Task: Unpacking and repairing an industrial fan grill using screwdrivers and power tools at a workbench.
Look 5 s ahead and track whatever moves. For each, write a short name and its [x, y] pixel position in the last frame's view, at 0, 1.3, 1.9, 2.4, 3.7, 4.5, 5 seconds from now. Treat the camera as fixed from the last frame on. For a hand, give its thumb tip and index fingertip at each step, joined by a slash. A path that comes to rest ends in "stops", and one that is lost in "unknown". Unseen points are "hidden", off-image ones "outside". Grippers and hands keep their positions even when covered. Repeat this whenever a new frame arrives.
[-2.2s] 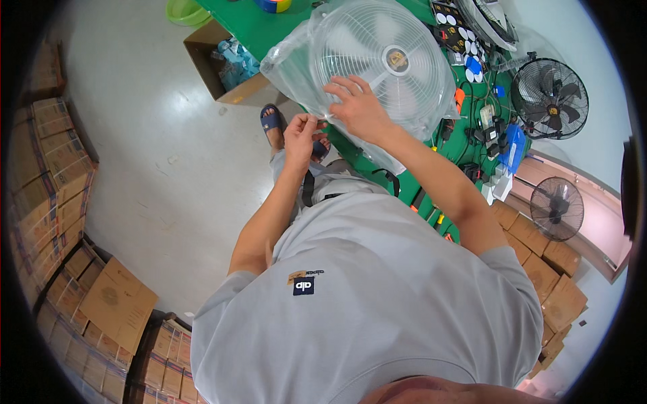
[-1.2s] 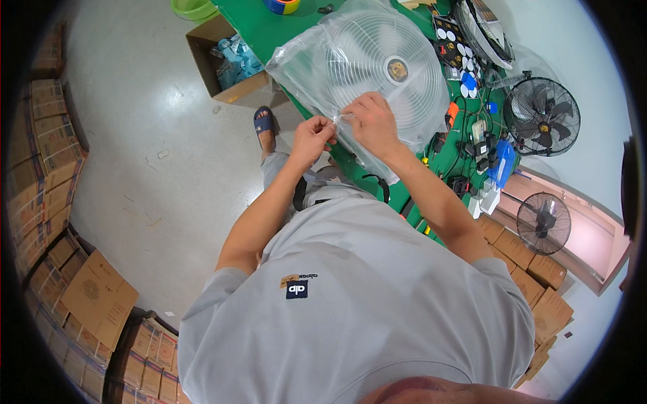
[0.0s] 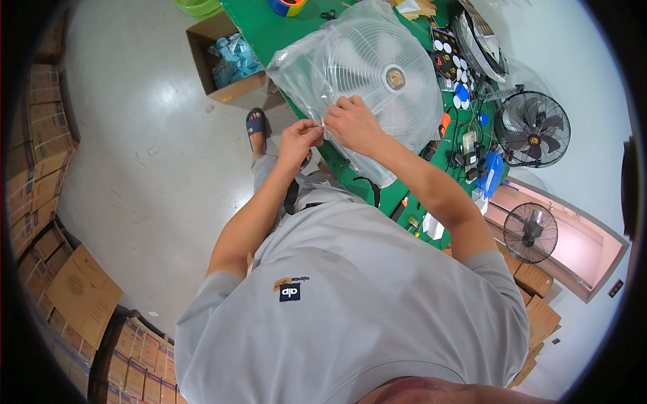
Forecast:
silver metal floor fan: [376, 82] [376, 82] [376, 82] [376, 82] [376, 82] [374, 88] [410, 93]
clear plastic bag: [359, 88] [358, 87] [360, 87] [359, 87] [361, 92] [358, 97] [401, 88]
left hand: [320, 128]/[320, 127] [320, 126]/[318, 129] [323, 126]/[318, 123] [325, 130]/[325, 126] [300, 122]/[297, 124] [332, 34]/[303, 41] [343, 17]/[344, 30]
right hand: [333, 130]/[334, 126] [335, 126]/[334, 119] [339, 123]/[341, 121] [338, 121]/[339, 119] [393, 111]/[393, 104] [416, 127]/[402, 136] [441, 170]/[437, 159]

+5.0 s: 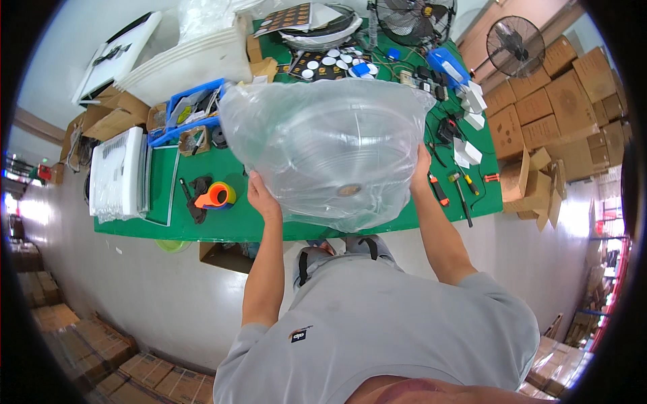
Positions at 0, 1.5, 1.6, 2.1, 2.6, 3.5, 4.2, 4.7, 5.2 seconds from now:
silver metal floor fan: [338, 160] [345, 173] [338, 172] [332, 170] [343, 166] stops
clear plastic bag: [332, 151] [182, 241] [205, 243] [275, 258] [291, 212] [372, 221] [443, 260] [413, 235] [400, 236]
left hand: [252, 176]/[264, 175] [169, 276]/[154, 252] [195, 262]/[190, 239] [288, 253]/[291, 247] [303, 208]/[294, 183] [368, 212]/[358, 199] [448, 261]/[453, 249] [401, 226]/[396, 204] [398, 241]/[399, 225]
right hand: [418, 142]/[408, 139] [340, 175]/[345, 144] [340, 165]/[346, 133] [340, 123]/[340, 109] [319, 234]/[296, 205] [400, 258]/[391, 239] [435, 218]/[432, 218] [422, 238]/[414, 235] [406, 254]/[411, 244]

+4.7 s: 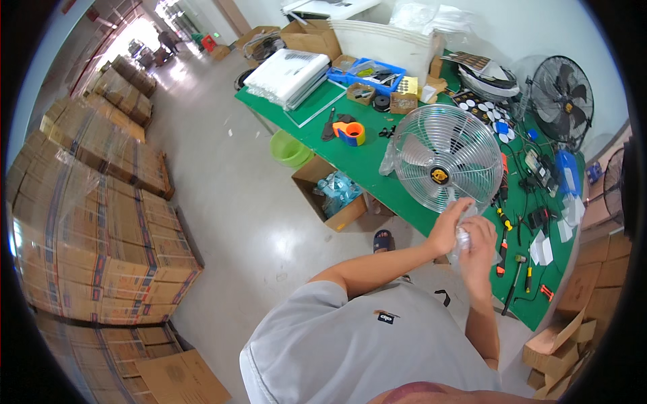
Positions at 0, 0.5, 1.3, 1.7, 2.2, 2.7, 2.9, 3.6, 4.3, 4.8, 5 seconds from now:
clear plastic bag: [466, 235] [456, 232] [480, 248] [497, 247] [532, 330] [513, 384] [530, 375] [566, 360] hidden hidden hidden
left hand: [462, 227]/[470, 203] [452, 238]/[461, 228] [467, 262]/[480, 225] [493, 263]/[499, 242] [528, 339]/[530, 341] [510, 395]/[501, 391] [526, 392]/[524, 389] [563, 359]/[556, 361] [476, 365]/[469, 364] [465, 389]/[460, 387] [430, 390]/[428, 389]
right hand: [471, 240]/[469, 227] [450, 251]/[459, 246] [469, 256]/[479, 247] [484, 265]/[508, 245] [496, 345]/[535, 342] [504, 398]/[513, 394] [516, 387]/[520, 386] [560, 369]/[572, 362] [529, 352]/[529, 346] [529, 344]/[530, 341] [528, 341]/[528, 340]

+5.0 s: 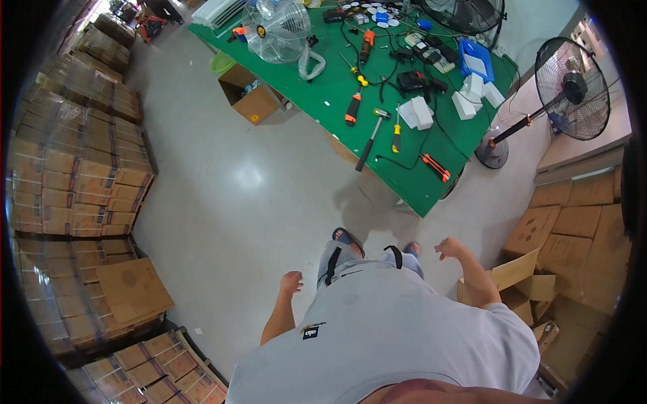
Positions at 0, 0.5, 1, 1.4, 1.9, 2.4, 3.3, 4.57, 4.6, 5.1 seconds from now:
silver metal floor fan: [276, 28] [276, 28] [276, 28] [280, 25] [283, 27] [277, 25] [283, 38] stops
left hand: [302, 272]/[303, 274] [276, 210]/[278, 211] [242, 180]/[245, 184] [245, 144]/[247, 150] [228, 120]/[227, 124] [240, 33]/[241, 33] [261, 8]/[261, 1] [247, 17]/[248, 8] stops
right hand: [436, 252]/[439, 254] [355, 124]/[360, 110] [279, 7]/outside [284, 8]/outside [288, 8]/outside [279, 10]/outside [312, 12]/[316, 15] [287, 24]/[290, 24] [287, 24]/[290, 25] [295, 27]/[298, 27]

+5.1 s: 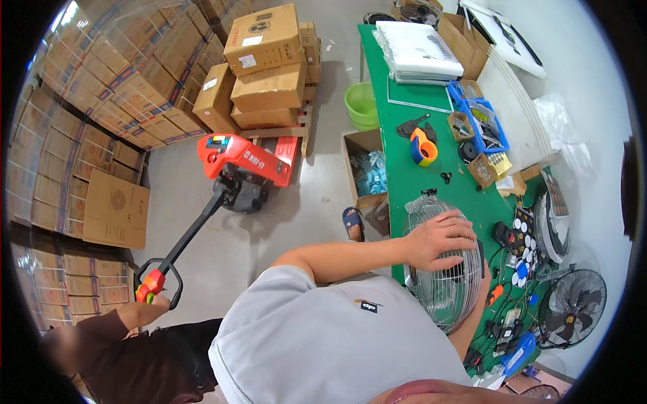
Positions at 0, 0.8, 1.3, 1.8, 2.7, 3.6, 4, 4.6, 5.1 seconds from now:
silver metal floor fan: [445, 267] [445, 258] [452, 259] [453, 257] [437, 268] [436, 269] [436, 269] [436, 271] [447, 253]
left hand: [457, 261]/[473, 246] [225, 173]/[216, 157] [229, 236]/[217, 234] [350, 225]/[344, 218] [447, 244]/[457, 237] [458, 234]/[462, 231] [460, 233]/[463, 229] [458, 228]/[462, 226] [485, 202]/[485, 201]
right hand: [470, 260]/[471, 250] [471, 248]/[470, 238] [466, 237]/[462, 227] [459, 233]/[454, 224] [478, 267]/[474, 259] [461, 256]/[456, 254] [462, 254]/[456, 253] [462, 254]/[457, 252] [465, 237]/[462, 230]

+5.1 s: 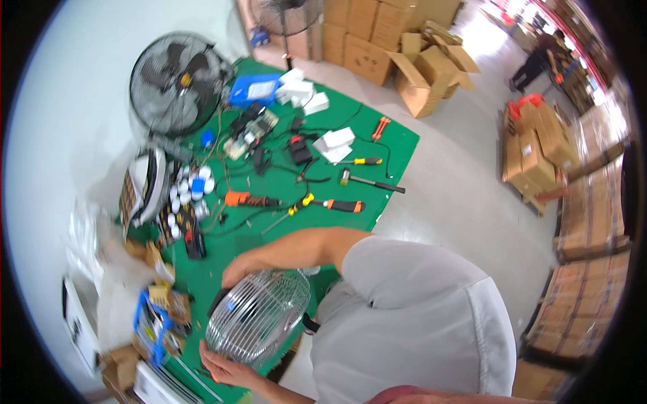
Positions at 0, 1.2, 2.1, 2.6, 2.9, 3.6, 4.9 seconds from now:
silver metal floor fan: [260, 316] [238, 320] [240, 322] [241, 322] [250, 310] [244, 315] [243, 309]
left hand: [212, 366]/[207, 355] [195, 345]/[186, 342] [193, 348]/[186, 342] [188, 355]/[185, 348] [196, 342]/[194, 335] stops
right hand: [233, 304]/[233, 307] [222, 291]/[220, 291] [221, 291]/[218, 288] [217, 295]/[213, 296] [223, 278]/[222, 285] [219, 270]/[221, 280] [219, 272]/[220, 280]

